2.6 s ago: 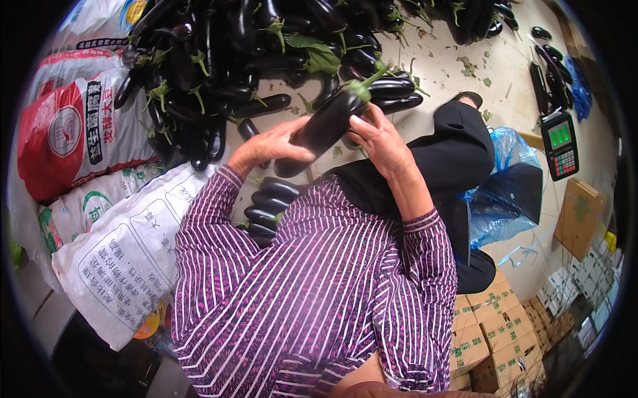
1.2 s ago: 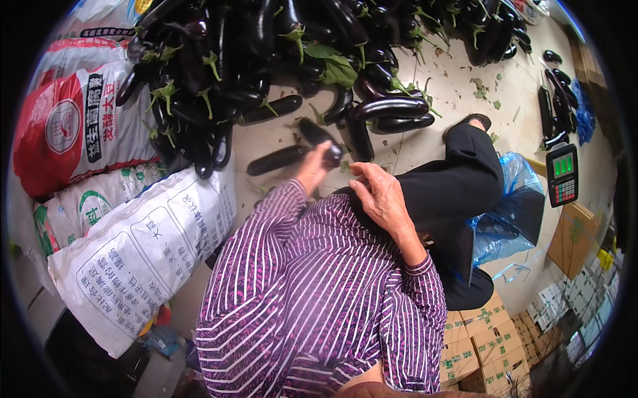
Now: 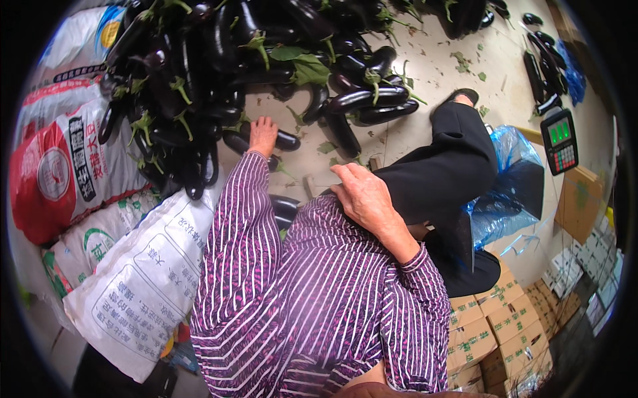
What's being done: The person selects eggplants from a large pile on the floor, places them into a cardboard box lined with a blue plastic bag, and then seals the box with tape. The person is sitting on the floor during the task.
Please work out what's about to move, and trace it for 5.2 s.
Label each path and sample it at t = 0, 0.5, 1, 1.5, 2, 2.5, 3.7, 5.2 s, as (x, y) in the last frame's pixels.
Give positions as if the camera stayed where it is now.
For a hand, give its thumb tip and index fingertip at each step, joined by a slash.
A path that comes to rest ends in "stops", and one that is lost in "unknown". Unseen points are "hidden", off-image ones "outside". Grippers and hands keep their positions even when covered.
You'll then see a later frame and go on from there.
dark purple eggplant: (271, 136) (293, 147) (289, 158) (365, 68) (396, 28) stops
dark purple eggplant: (219, 114) (219, 114) (219, 114) (219, 114) (220, 111) (326, 104) (449, 91) (449, 91)
curved purple eggplant: hidden hidden hidden hidden (161, 83) (161, 83) (163, 87) (424, 60)
dark purple eggplant: hidden (221, 39) (221, 39) (221, 39) (221, 39) (221, 39) hidden (186, 81)
left hand: (272, 134)/(276, 126) (291, 141)/(297, 149) (284, 154)/(293, 153) (329, 90)/(325, 75) (231, 103)/(235, 112) (332, 131)/(333, 119) (198, 94)/(193, 97) (217, 89)/(195, 96)

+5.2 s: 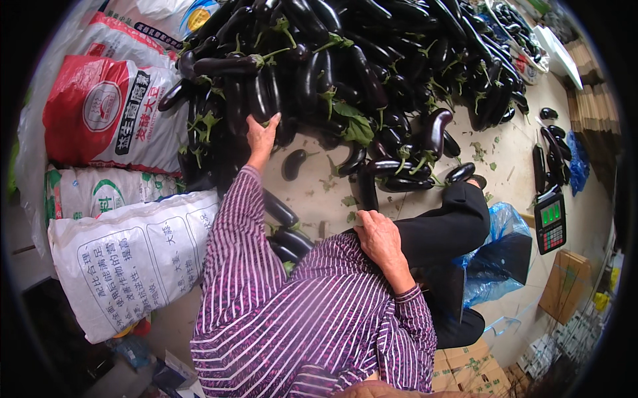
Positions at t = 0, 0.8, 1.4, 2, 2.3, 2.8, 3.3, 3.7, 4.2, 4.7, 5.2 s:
dark purple eggplant: (260, 97) (367, 161) (414, 125) (414, 125) hidden hidden hidden hidden hidden hidden hidden
dark purple eggplant: hidden hidden (248, 96) (379, 134) (398, 109) hidden hidden hidden hidden hidden hidden
dark purple eggplant: (308, 82) (308, 82) (308, 82) (308, 82) (318, 74) (407, 127) (420, 132) stops
dark purple eggplant: hidden hidden hidden hidden hidden hidden (312, 75) (385, 56) (437, 124) stops
long dark eggplant: hidden hidden hidden hidden hidden hidden (320, 46) (320, 46) (344, 52) (410, 105) (410, 105)
left hand: (280, 116)/(256, 113) (365, 194)/(363, 176) (266, 103)/(259, 98) (360, 109)/(363, 108) (334, 92)/(320, 81) (406, 129)/(390, 119) (313, 96)/(294, 65) (375, 85)/(362, 55) (325, 83)/(311, 59) (358, 92)/(338, 71) (331, 84)/(306, 83)

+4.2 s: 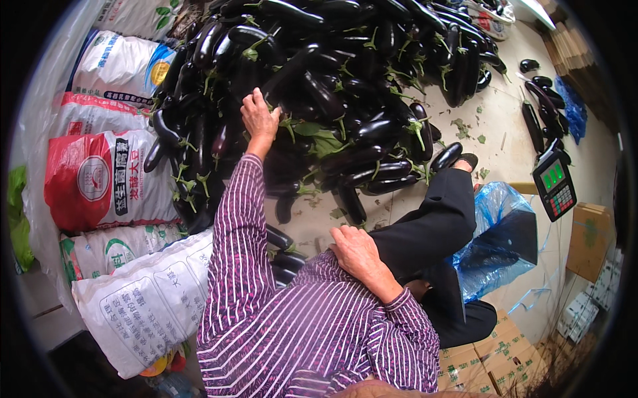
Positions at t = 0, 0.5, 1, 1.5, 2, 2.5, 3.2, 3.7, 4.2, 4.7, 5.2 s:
long dark eggplant: (289, 73) (368, 105) stops
dark purple eggplant: hidden (275, 97) (275, 101) (299, 126) (352, 81) hidden hidden hidden hidden hidden hidden
dark purple eggplant: hidden hidden hidden hidden (279, 188) (276, 185) (312, 202) (367, 102) hidden hidden hidden
dark purple eggplant: hidden hidden hidden hidden hidden hidden (240, 205) (240, 205) (244, 197) (276, 214) (302, 193)
left hand: (282, 108)/(261, 89) (316, 107)/(291, 93) (291, 105)/(270, 110) (281, 160)/(306, 158) (269, 116)/(274, 105) (279, 186)/(277, 192) (310, 211)/(313, 206) (288, 187)/(275, 172) (261, 211)/(238, 200) (272, 223)/(286, 223) (303, 225)/(309, 199)

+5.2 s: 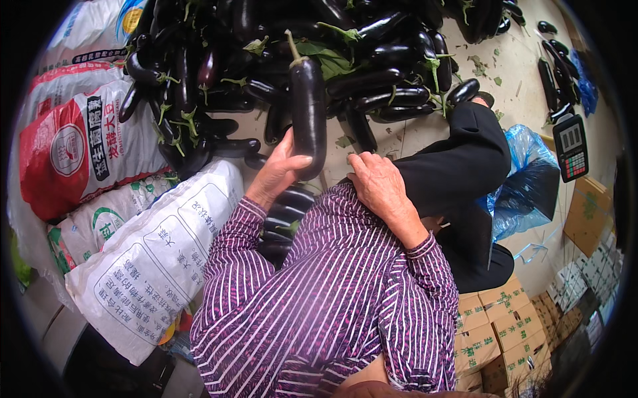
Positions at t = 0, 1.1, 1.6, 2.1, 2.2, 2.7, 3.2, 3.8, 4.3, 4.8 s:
dark purple eggplant: (308, 116) (343, 5) (343, 5) (343, 5) (343, 5) (343, 5) (343, 5) hidden hidden hidden
dark purple eggplant: hidden (192, 169) (285, 68) outside outside outside outside outside outside hidden
dark purple eggplant: hidden (148, 100) (148, 100) (148, 100) (148, 100) (168, 90) (293, 16) (422, 20) stops
dark purple eggplant: hidden hidden hidden hidden hidden hidden hidden (180, 90) (186, 83) outside
left hand: (310, 157)/(313, 126) (218, 151)/(210, 139) (254, 102)/(233, 72) (190, 137)/(194, 138) (196, 132)/(200, 132) (196, 101)/(203, 101) (258, 72)/(282, 83) (219, 82)/(204, 81) (205, 80)/(213, 82) (229, 52)/(223, 43)

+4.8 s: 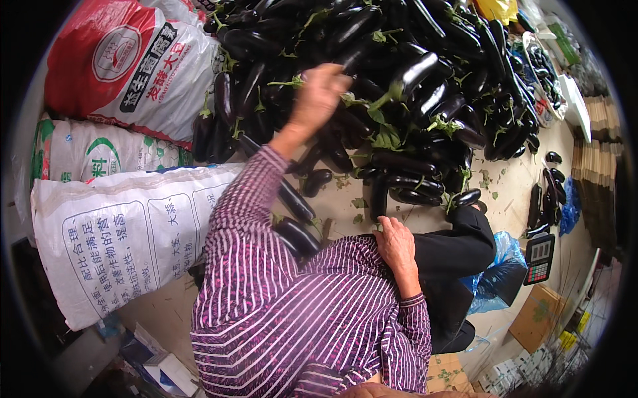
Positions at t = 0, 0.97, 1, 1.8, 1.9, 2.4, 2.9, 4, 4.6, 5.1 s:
dark purple eggplant: (224, 98) (391, 77) (396, 84) hidden hidden hidden hidden hidden hidden hidden
long dark eggplant: (249, 90) (251, 81) (249, 84) (259, 119) (285, 108) (388, 84) (425, 86) (448, 85) stops
bunch of dark eggplants: hidden hidden hidden (216, 134) (216, 134) (216, 134) (216, 134) (224, 126) (230, 116) (236, 117)
left hand: (338, 84)/(333, 71) (259, 95)/(239, 85) (255, 100)/(235, 91) (243, 140)/(258, 140) (261, 146)/(281, 142) (363, 130)/(358, 92) (406, 124)/(398, 94) (239, 121)/(239, 110) (235, 118)/(238, 104) (240, 116)/(240, 110)

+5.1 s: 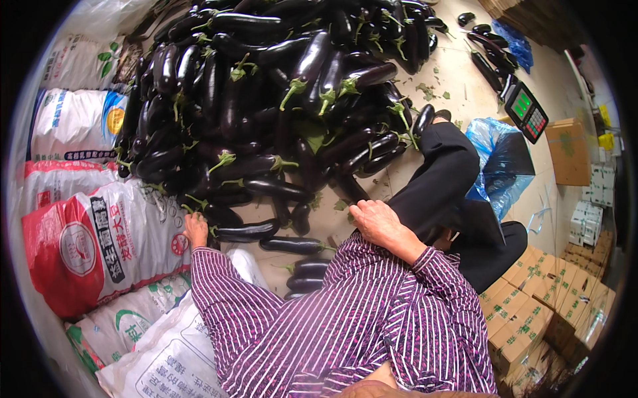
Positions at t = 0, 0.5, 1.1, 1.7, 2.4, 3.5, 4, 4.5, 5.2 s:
bunch of dark eggplants: (199, 219) (211, 176) (311, 78) (311, 78) (311, 78) (311, 78) (311, 78) (311, 78) hidden
long dark eggplant: (246, 231) (246, 231) (246, 231) (251, 189) (367, 162) (397, 144) stops
dark purple eggplant: hidden hidden hidden (213, 226) (220, 217) (281, 244) (305, 260) (310, 255) (310, 255)
left hand: (201, 216)/(198, 211) (161, 154)/(168, 140) (201, 214)/(196, 215) (267, 191)/(255, 180) (235, 212)/(211, 224) (296, 257)/(297, 249) (302, 278)/(301, 258) (217, 235)/(202, 228) (209, 227)/(190, 221)
right hand: (358, 222)/(359, 215) (357, 224)/(355, 216) (358, 227)/(353, 215) (362, 223)/(358, 212) (361, 229)/(361, 220) (380, 177)/(378, 157) (378, 179)/(375, 160) (381, 182)/(377, 162) (489, 183)/(498, 167)

